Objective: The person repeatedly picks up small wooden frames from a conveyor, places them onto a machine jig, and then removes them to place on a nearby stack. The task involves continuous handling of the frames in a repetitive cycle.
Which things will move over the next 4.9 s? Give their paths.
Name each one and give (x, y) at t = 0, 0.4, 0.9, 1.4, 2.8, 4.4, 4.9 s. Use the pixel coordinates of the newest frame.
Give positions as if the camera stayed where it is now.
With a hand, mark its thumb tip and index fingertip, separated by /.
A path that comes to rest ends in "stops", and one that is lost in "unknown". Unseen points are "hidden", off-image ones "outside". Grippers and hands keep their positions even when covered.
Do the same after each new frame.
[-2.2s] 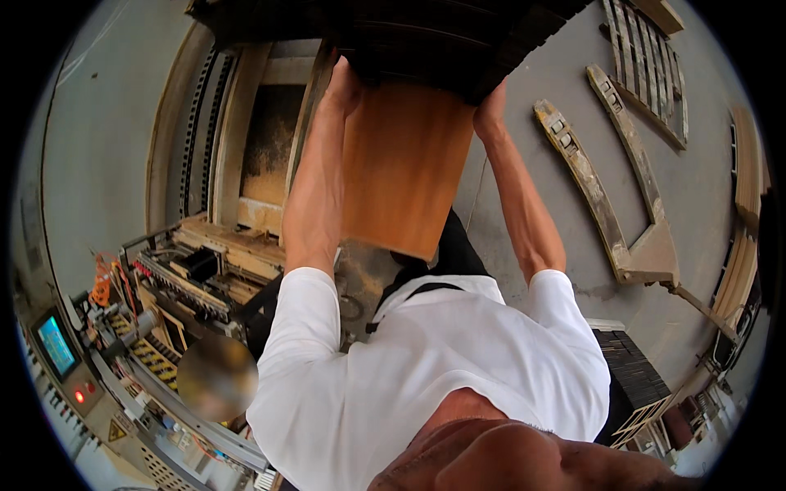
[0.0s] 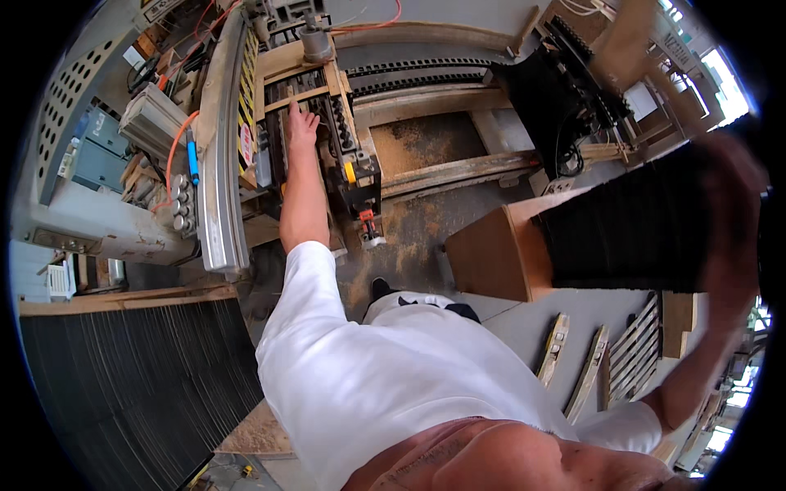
small wooden frame: (296, 83) (300, 113) (312, 253) (301, 294) (301, 433) (263, 415) (263, 415)
small wooden frame: (651, 74) (392, 109) (300, 110) (296, 91) (306, 87) stops
left hand: (293, 101)/(294, 109) (304, 128)/(306, 126) (317, 285)/(318, 278) (315, 320)/(315, 316) (309, 443)/(308, 439) (315, 365)/(319, 364) (364, 264)/(366, 265)
right hand: (713, 189)/(713, 152) (403, 140)/(397, 131) (304, 133)/(297, 128) (301, 105)/(292, 102) (273, 136)/(272, 128) (668, 197)/(674, 192) unknown

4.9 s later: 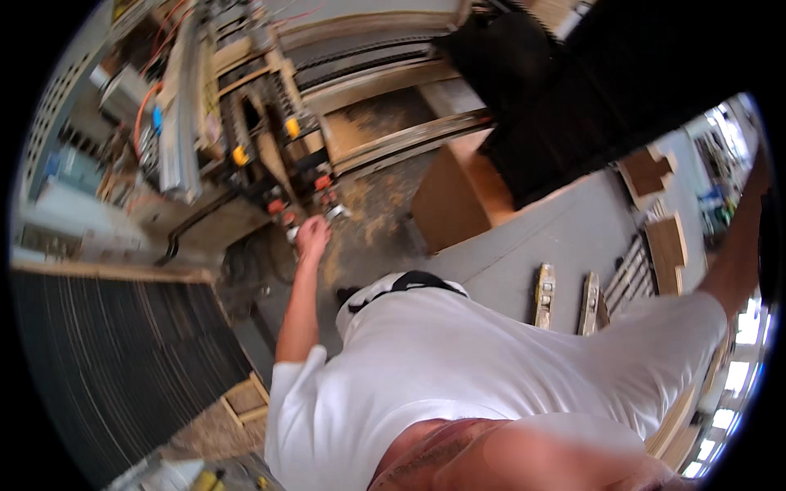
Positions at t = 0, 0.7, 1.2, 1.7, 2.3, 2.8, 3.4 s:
small wooden frame: (243, 71) (243, 71) (260, 144) (256, 230) (270, 270) (287, 330) (267, 437)
small wooden frame: hidden (378, 23) (265, 86) (238, 82) (235, 82) (229, 83) (239, 80)
left hand: (318, 220)/(321, 221) (243, 83)/(247, 89) (272, 167)/(274, 164) (277, 266)/(276, 263) (289, 295)/(289, 295) (311, 350)/(310, 351) (294, 441)/(295, 440)

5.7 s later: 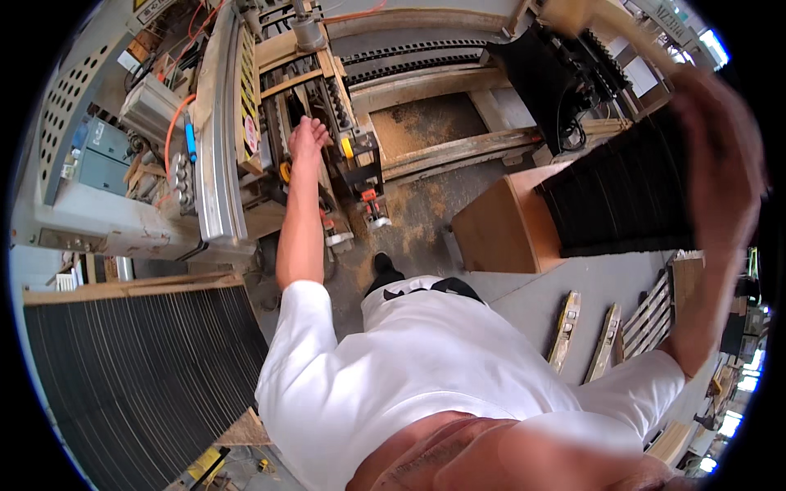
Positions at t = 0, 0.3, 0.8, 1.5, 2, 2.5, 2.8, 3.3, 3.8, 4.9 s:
small wooden frame: (292, 74) (306, 72) (321, 144) (322, 247) (326, 266) (326, 318) (329, 394) (272, 421) (265, 407) (271, 404)
small wooden frame: hidden (473, 76) (327, 88) (296, 81) (293, 75) stops
left hand: (303, 119)/(310, 121) (296, 82)/(300, 89) (323, 170)/(328, 165) (332, 279)/(332, 274) (336, 289)/(336, 288) (340, 338)/(339, 336) (347, 405)/(345, 404) (283, 425)/(284, 422) (272, 403)/(280, 406) (351, 269)/(353, 274)

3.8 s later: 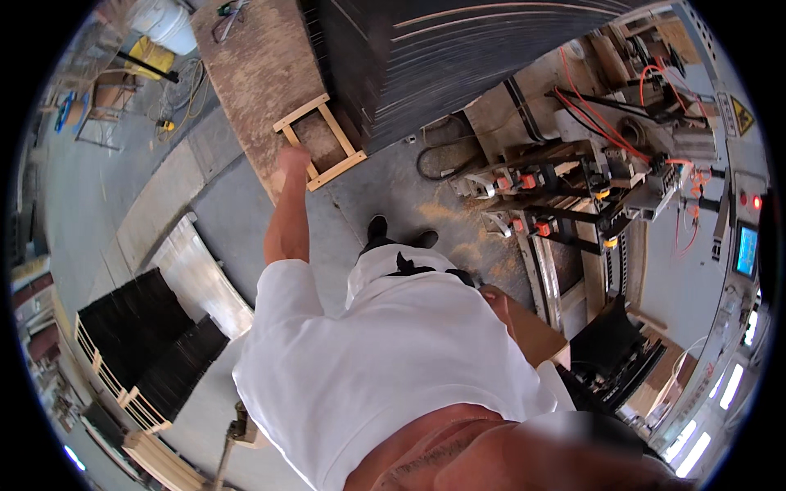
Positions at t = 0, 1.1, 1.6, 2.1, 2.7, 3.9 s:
small wooden frame: (319, 141) (344, 157) stops
small wooden frame: (645, 190) (645, 190) (645, 190) (635, 194) (584, 237) (476, 228)
small wooden frame: hidden hidden (678, 410) (660, 295) (635, 191) (644, 184)
left hand: (303, 139)/(296, 148) (489, 226)/(485, 229) (617, 192)/(609, 193) (624, 185)/(621, 186) (551, 233)/(551, 228) (451, 232)/(446, 225)

